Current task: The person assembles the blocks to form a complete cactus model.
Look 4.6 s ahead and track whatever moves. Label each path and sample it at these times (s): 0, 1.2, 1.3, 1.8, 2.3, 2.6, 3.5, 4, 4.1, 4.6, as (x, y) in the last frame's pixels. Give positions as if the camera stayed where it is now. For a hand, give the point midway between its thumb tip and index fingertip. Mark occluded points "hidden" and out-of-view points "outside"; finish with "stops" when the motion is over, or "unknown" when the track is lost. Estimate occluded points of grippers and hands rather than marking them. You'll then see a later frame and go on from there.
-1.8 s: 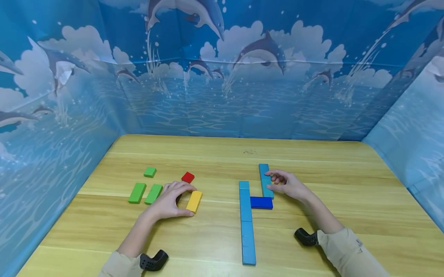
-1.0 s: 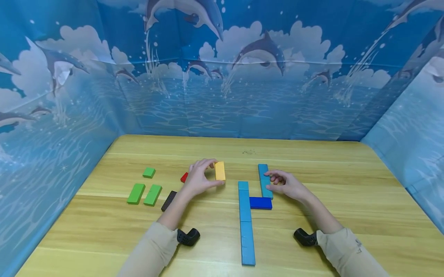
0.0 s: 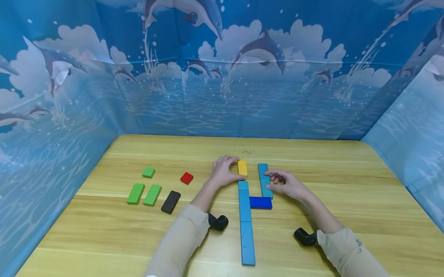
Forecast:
left hand: (250, 168) (248, 169) (248, 170) (248, 169) (236, 164) (215, 176) (181, 198) (180, 202) (180, 202) (183, 196)

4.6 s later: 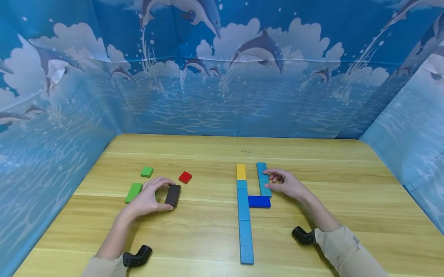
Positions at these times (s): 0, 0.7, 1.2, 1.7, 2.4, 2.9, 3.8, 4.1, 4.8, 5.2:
dark brown rectangular block: (173, 195) (211, 164) (221, 156) (229, 155) (234, 156) (239, 157) stops
left hand: (182, 196) (219, 164) (229, 156) (237, 154) (238, 151) (244, 152) (245, 154) (245, 153) (230, 149) (206, 160)

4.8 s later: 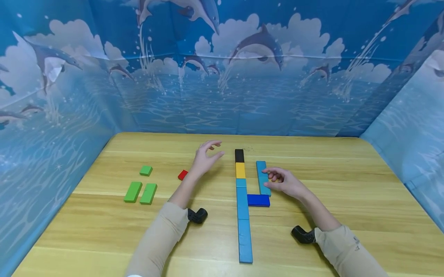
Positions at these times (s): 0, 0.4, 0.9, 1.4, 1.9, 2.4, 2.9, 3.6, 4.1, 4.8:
small red square block: (182, 175) (182, 175) (182, 175) (184, 176) (186, 177) (199, 159) (220, 149) (228, 146) (232, 146) (237, 146)
left hand: (229, 147) (205, 158) (190, 170) (190, 175) (191, 176) (205, 160) (225, 150) (234, 147) (237, 146) (246, 147)

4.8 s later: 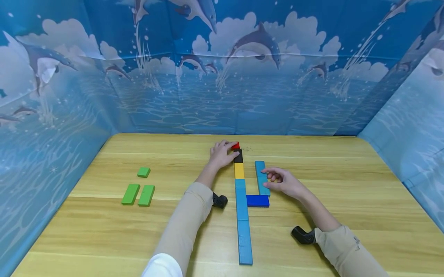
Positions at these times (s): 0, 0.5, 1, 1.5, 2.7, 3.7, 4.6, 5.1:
green rectangular block: (130, 194) (130, 194) (130, 194) (130, 194) (130, 194) (130, 194) (131, 193) (135, 182)
left hand: (245, 147) (246, 147) (246, 148) (245, 147) (186, 166) (135, 194) (134, 199) (139, 188)

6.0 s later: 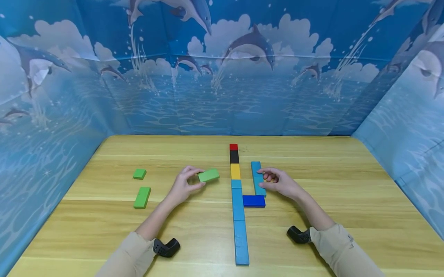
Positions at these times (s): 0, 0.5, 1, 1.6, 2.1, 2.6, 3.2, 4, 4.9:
green rectangular block: (209, 175) (220, 180) stops
green rectangular block: (142, 197) (142, 197) (142, 197) (142, 197) (142, 197) (142, 197) (144, 200) (148, 192) (203, 164)
left hand: (211, 178) (223, 181) (224, 179) (224, 178) (198, 170) (158, 186) (149, 197) (155, 192) (209, 164)

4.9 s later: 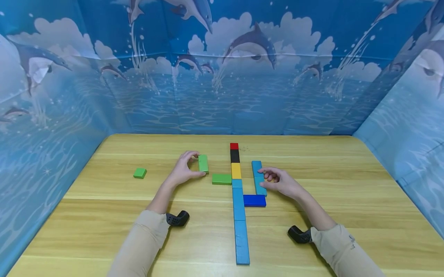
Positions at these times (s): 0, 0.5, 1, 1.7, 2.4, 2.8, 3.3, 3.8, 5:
green rectangular block: (203, 163) (210, 162) (211, 164) (214, 165) stops
left hand: (209, 164) (217, 162) (217, 160) (219, 161) (219, 162) (219, 162) (198, 151) (164, 157) (145, 171)

